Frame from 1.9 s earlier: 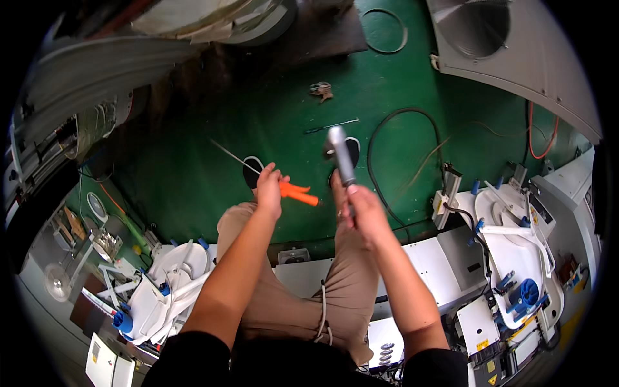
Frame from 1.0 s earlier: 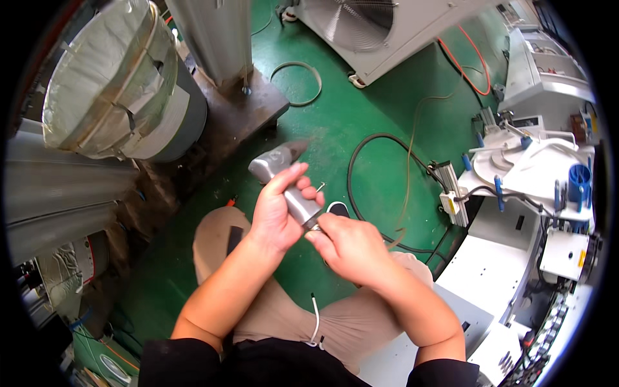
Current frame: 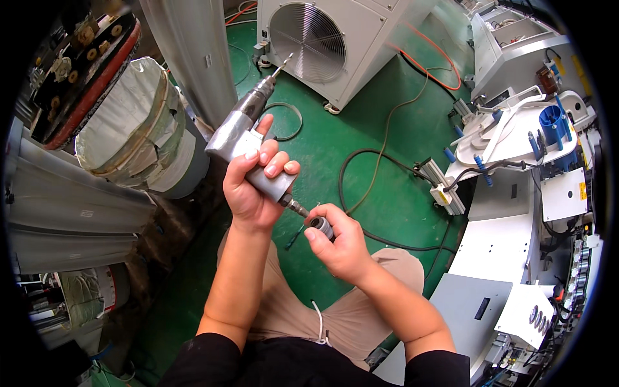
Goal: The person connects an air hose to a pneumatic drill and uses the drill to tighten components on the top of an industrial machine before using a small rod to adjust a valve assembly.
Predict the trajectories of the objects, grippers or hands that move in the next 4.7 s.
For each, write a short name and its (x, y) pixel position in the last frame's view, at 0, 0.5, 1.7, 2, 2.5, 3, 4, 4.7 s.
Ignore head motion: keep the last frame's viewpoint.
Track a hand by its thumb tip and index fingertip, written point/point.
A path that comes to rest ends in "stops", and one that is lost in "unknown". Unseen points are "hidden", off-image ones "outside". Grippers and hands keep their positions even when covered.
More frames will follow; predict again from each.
silver pneumatic drill: (237, 135) (219, 128) (234, 133) (238, 123) (242, 131) (274, 112) (381, 149) (371, 149)
yellowish air hose with grey coupler: (321, 227) (317, 203) (341, 218) (330, 213) (335, 231) (334, 221) (327, 213) (336, 217)
left hand: (250, 154)/(270, 117) (248, 148)/(254, 108) (250, 152)/(265, 119) (259, 144)/(276, 108) (267, 159)/(281, 111) (308, 151)/(316, 103) (341, 221)/(324, 181) (348, 222)/(329, 185)
right hand: (308, 231)/(311, 221) (313, 218)/(311, 181) (330, 223)/(334, 207) (314, 222)/(322, 193) (313, 236)/(323, 213) (313, 227)/(320, 206) (366, 155)/(358, 143) (356, 164)/(350, 149)

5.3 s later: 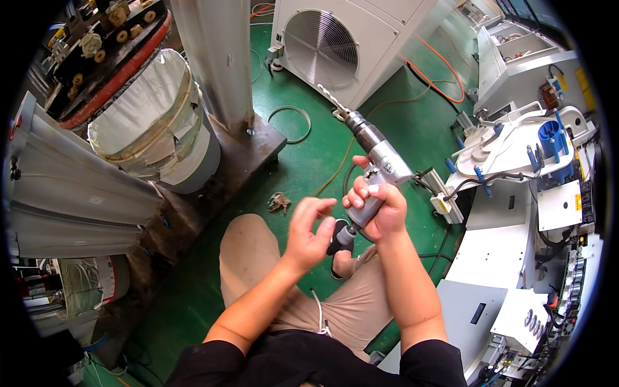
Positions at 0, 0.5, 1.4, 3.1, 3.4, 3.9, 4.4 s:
silver pneumatic drill: (385, 164) (382, 172) (386, 161) (359, 164) (352, 182) (209, 128) (194, 121)
yellowish air hose with grey coupler: (343, 237) (343, 250) (339, 242) (336, 241) (323, 243) (231, 230) (197, 229)
left hand: (333, 222)/(332, 200) (361, 208)/(368, 184) (362, 190)/(363, 171) (345, 180)/(355, 174) (318, 205)/(326, 182) unknown
right hand: (374, 190)/(357, 158) (374, 204)/(358, 162) (371, 179)/(365, 165) (347, 206)/(342, 178) (330, 225)/(327, 189) (201, 190)/(203, 168) (179, 187)/(176, 138)

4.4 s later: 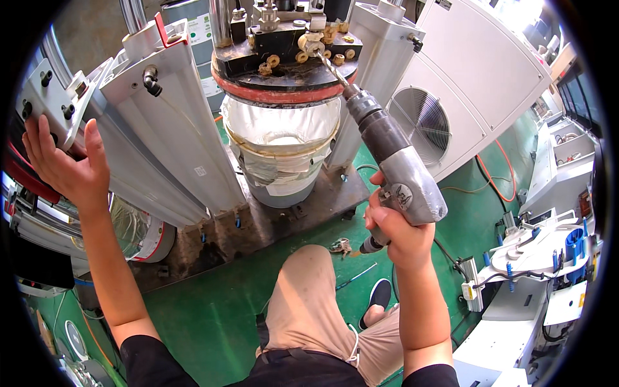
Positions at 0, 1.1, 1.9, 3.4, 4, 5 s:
silver pneumatic drill: (404, 174) (408, 170) (415, 164) (418, 157) (420, 172) (405, 171)
yellowish air hose with grey coupler: (371, 245) (371, 252) (378, 251) (387, 255) (389, 250) (381, 230)
right hand: (374, 212)/(376, 175) (382, 211)/(381, 173) (386, 208)/(387, 165) (391, 202)/(388, 160) (394, 215)/(388, 171) (377, 203)/(380, 175)

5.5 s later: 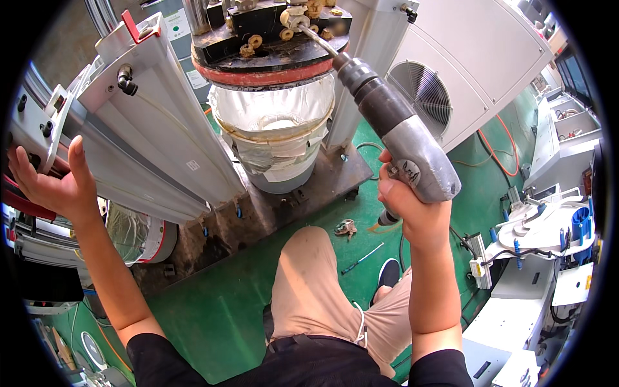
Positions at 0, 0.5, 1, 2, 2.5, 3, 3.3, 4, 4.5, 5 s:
silver pneumatic drill: (413, 150) (426, 140) (422, 141) (420, 134) (427, 131) (466, 81) (463, 96) (409, 143) (412, 144) (423, 146)
yellowish air hose with grey coupler: (388, 218) (399, 219) (388, 221) (388, 223) (386, 225) (463, 200) (439, 211) (391, 220) stops
right hand: (382, 185)/(383, 156) (397, 181)/(397, 145) (389, 184)/(390, 147) (391, 178)/(390, 142) (407, 171)/(390, 132) (457, 125)/(436, 103) (445, 144)/(430, 118) (382, 180)/(380, 153) (385, 183)/(382, 152) (395, 183)/(389, 145)

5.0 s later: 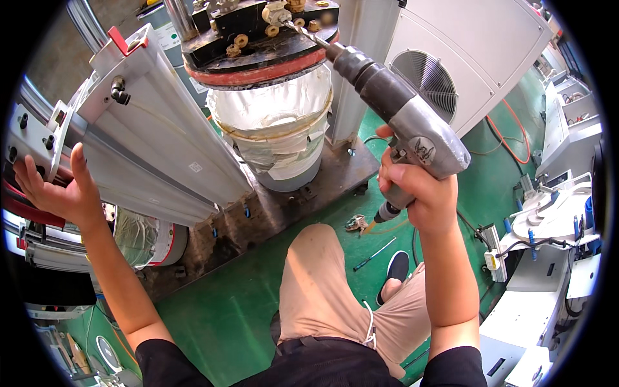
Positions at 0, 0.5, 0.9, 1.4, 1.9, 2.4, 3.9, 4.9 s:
silver pneumatic drill: (421, 131) (405, 137) (349, 163) (390, 142) (406, 133) (416, 127) (419, 126) (470, 206)
yellowish air hose with grey coupler: (387, 211) (402, 195) (433, 179) (378, 201) (380, 199) (389, 205) (393, 213) (435, 236)
right hand: (393, 172)/(385, 132) (376, 173)/(377, 147) (328, 192)/(337, 157) (362, 175)/(367, 143) (378, 168)/(378, 138) (388, 166)/(385, 137) (392, 163)/(390, 131) (452, 224)/(448, 190)

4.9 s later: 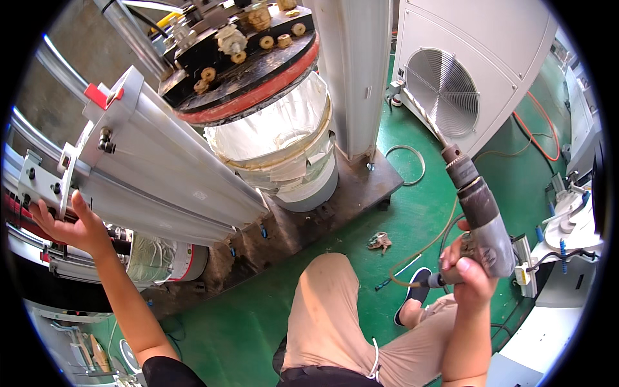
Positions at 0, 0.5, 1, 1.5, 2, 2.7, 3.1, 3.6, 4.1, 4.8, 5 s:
silver pneumatic drill: (486, 237) (493, 203) (501, 227) (499, 240) (483, 241) (460, 272) stops
yellowish air hose with grey coupler: (435, 281) (491, 246) (458, 256) (461, 271) (455, 273) (447, 314) (463, 300) stops
right hand: (461, 262)/(462, 216) (481, 221)/(488, 208) (496, 230)/(490, 217) (493, 248)/(488, 230) (472, 247)/(475, 237) (455, 281)/(471, 269) (406, 277)/(406, 277) (415, 276)/(413, 276) (454, 242)/(451, 236) (538, 60)/(529, 58) unknown

